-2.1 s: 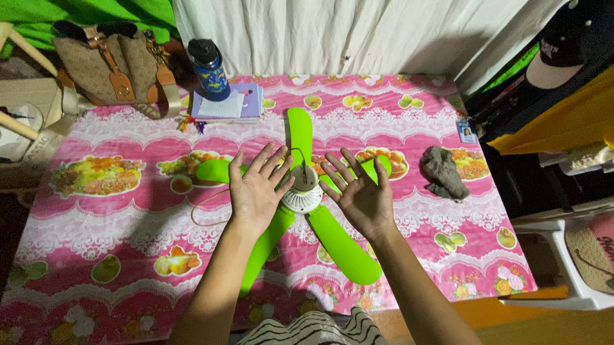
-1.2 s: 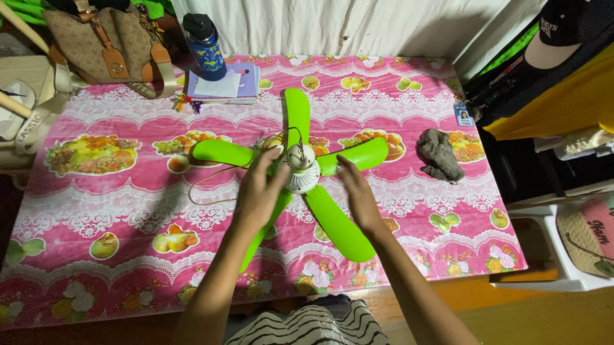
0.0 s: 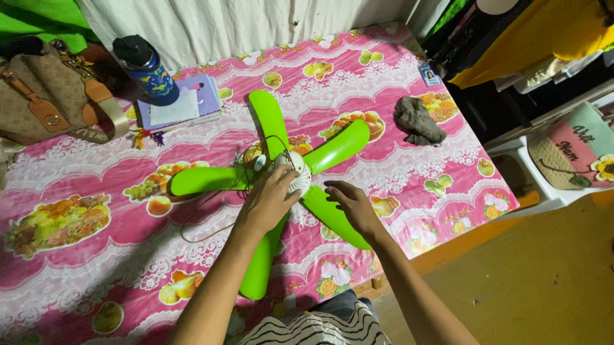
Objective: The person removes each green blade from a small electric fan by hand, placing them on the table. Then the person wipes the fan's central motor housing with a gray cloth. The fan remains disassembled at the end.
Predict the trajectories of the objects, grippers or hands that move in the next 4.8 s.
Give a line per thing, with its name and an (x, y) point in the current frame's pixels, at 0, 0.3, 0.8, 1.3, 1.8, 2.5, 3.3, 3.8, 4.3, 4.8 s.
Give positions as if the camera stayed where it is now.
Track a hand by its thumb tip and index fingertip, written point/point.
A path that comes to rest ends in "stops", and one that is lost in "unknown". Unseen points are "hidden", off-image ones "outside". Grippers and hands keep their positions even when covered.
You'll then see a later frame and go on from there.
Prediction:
small electric fan with white motor housing: (292, 176) (294, 180) (293, 181) (295, 182) (294, 178) (285, 188) (294, 162) (316, 146) (319, 142) (297, 143)
green plastic fan blade: (336, 219) (348, 223) (348, 222) (348, 230) (345, 221) (340, 229) (343, 218) (370, 204) (377, 202) (356, 209)
green plastic fan blade: (263, 254) (262, 255) (271, 255) (272, 256) (275, 249) (259, 261) (252, 244) (247, 223) (260, 221) (254, 220)
left hand: (299, 192)/(295, 174) (294, 180)/(299, 159) (297, 177)/(294, 147) (304, 198)/(276, 163) (305, 187)/(280, 162) (202, 147)/(209, 151) (197, 172)/(204, 166) (231, 160)/(233, 157) (274, 178)/(267, 168) (256, 165)/(251, 159)
right hand: (331, 189)/(325, 184) (337, 181)/(329, 180) (323, 197)/(323, 188) (329, 210)/(329, 205) (331, 190)/(332, 180) (288, 167)/(283, 169) (297, 153)/(302, 128) (299, 107)/(303, 87) (291, 111)/(297, 91) (297, 156)/(288, 117)

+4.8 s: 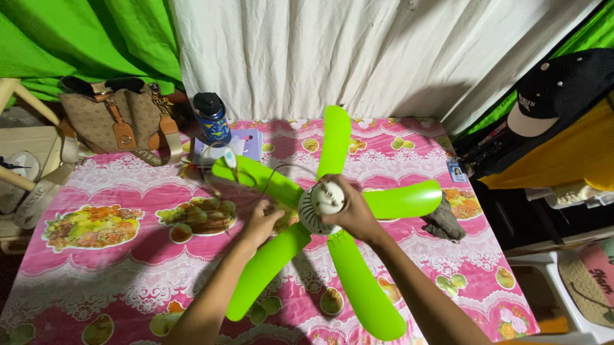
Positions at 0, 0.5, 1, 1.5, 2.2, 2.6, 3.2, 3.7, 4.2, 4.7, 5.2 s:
small electric fan with white motor housing: (322, 207) (320, 211) (308, 229) (300, 243) (296, 240) (298, 237) (300, 234) (300, 228) stops
green plastic fan blade: (365, 287) (354, 297) (342, 307) (352, 307) (345, 294) (338, 286) (337, 287) (339, 279) (345, 284) (343, 288) (343, 289)
green plastic fan blade: (266, 270) (288, 280) (252, 282) (256, 316) (263, 311) (266, 305) (249, 291) (256, 281) stops
left hand: (280, 215)/(276, 207) (283, 219)/(283, 214) (272, 220)/(260, 201) (288, 276)/(273, 250) (286, 297)/(280, 272) (295, 255)/(286, 226) (308, 257)/(287, 219) (309, 245)/(286, 216) stops
right hand: (319, 219)/(320, 183) (309, 255)/(290, 220) (310, 243)/(303, 203) (301, 247)/(293, 215) (311, 260)/(301, 219) (338, 266)/(336, 259) (319, 258)/(317, 261) (321, 258)/(320, 256) (323, 256)/(320, 255) (321, 259)/(319, 257) (320, 255)/(317, 252)

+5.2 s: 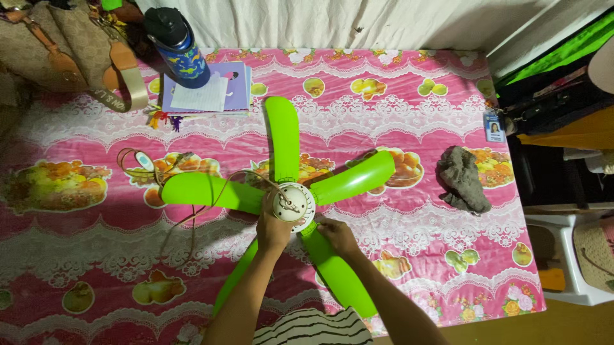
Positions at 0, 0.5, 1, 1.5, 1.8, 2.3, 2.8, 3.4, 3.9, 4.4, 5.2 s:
green plastic fan blade: (339, 272) (351, 261) (359, 273) (328, 290) (311, 288) (369, 268) (474, 262) (476, 258) (482, 269) stops
green plastic fan blade: (237, 273) (237, 273) (240, 272) (243, 285) (243, 285) (243, 285) (243, 285) (243, 285) (243, 285) (243, 289) (260, 292)
left hand: (305, 222)/(279, 188) (306, 222)/(280, 189) (304, 221)/(273, 184) (316, 258)/(317, 257) (300, 264)/(304, 251) (336, 256)/(336, 244) (363, 216)/(362, 209) (368, 214)/(365, 203) (296, 226)/(294, 216) (239, 242)/(239, 231) (238, 244)/(240, 233)
right hand: (317, 225)/(314, 220) (325, 228)/(324, 224) (365, 228)/(358, 227) (346, 236)/(338, 236) (314, 263)/(328, 239) (347, 289)/(391, 256) (459, 279)/(488, 252) (467, 278)/(476, 247) (387, 270)/(404, 242) (270, 273)/(271, 263) (276, 278)/(273, 272)

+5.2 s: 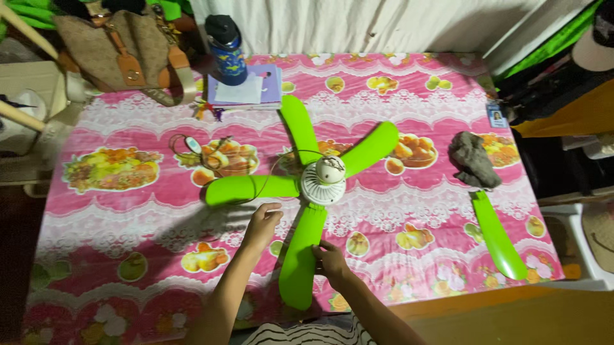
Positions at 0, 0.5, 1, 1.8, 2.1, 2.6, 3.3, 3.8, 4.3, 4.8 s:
small electric fan with white motor housing: (324, 181) (343, 178) (340, 187) (344, 181) stops
green plastic fan blade: (302, 256) (354, 255) (382, 249) (383, 241) stops
left hand: (282, 214)/(281, 206) (313, 216)/(313, 209) (324, 232)/(320, 220) (271, 249)/(281, 233) (263, 262)/(272, 250) (273, 291)/(267, 283) (262, 255)/(261, 255) (238, 207)/(237, 204) (325, 197)/(323, 187) (353, 199)/(346, 168)
right hand: (315, 246)/(310, 243) (358, 243)/(353, 237) (379, 238)/(374, 229) (314, 255)/(310, 232) (304, 268)/(302, 255) (291, 274)/(289, 266) (289, 281)/(283, 277) (309, 275)/(308, 266) (390, 217)/(392, 203) (369, 213)/(370, 208)

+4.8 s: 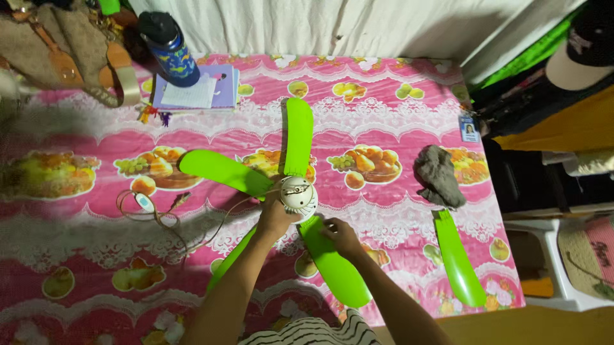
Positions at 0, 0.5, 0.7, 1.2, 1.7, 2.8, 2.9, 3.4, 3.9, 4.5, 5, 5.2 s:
green plastic fan blade: (334, 262) (330, 261) (333, 261) (337, 251) (338, 249) (343, 249) (346, 245) (346, 245) (346, 248) (340, 252) (345, 252) (352, 247)
left hand: (300, 217)/(294, 184) (298, 222)/(290, 182) (299, 221)/(288, 179) (304, 218)/(282, 180) (307, 214)/(282, 176) (306, 216)/(283, 181) (306, 217)/(287, 187) (305, 217)/(280, 179) (307, 220)/(290, 186) (306, 219)/(289, 183) (304, 220)/(290, 184) (302, 222)/(282, 177)
right hand: (321, 230)/(324, 224) (317, 229)/(312, 225) (318, 228)/(314, 222) (316, 243)/(329, 209) (316, 247)/(328, 206) (320, 246)/(329, 205) (325, 244)/(329, 203) (325, 249)/(329, 205) (324, 253)/(331, 207) (314, 255)/(331, 208) (319, 256)/(331, 209) (324, 255)/(329, 206)

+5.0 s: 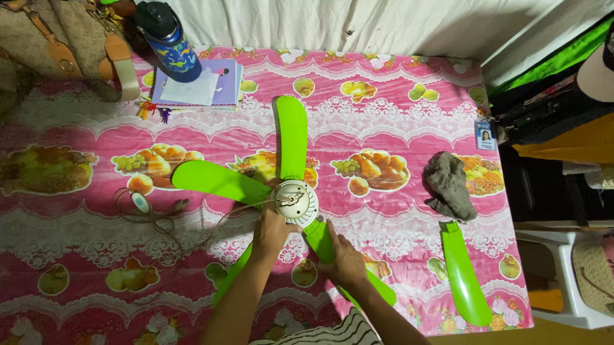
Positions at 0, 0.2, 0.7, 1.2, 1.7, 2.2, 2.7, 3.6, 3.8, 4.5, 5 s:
green plastic fan blade: (344, 265) (352, 260) (341, 279) (342, 278) (313, 295) (361, 271) (467, 261) (490, 262) (487, 261) (501, 273) (501, 273)
left hand: (301, 231)/(289, 192) (299, 232)/(281, 184) (299, 231)/(286, 196) (308, 237)/(287, 212) (303, 256)/(304, 245) (342, 238)/(341, 230) (412, 248)/(407, 238) (409, 243)/(404, 238) (410, 244)/(405, 239) (373, 240)/(371, 235) (275, 238)/(274, 231)
right hand: (316, 268)/(331, 220) (321, 268)/(329, 216) (315, 278)/(336, 231) (324, 258)/(355, 224) (302, 279)/(323, 248) (359, 288)/(376, 266) (442, 283)/(473, 259) (468, 274)/(500, 256) (467, 275)/(497, 255) (413, 288)/(433, 263) (292, 283)/(297, 261)

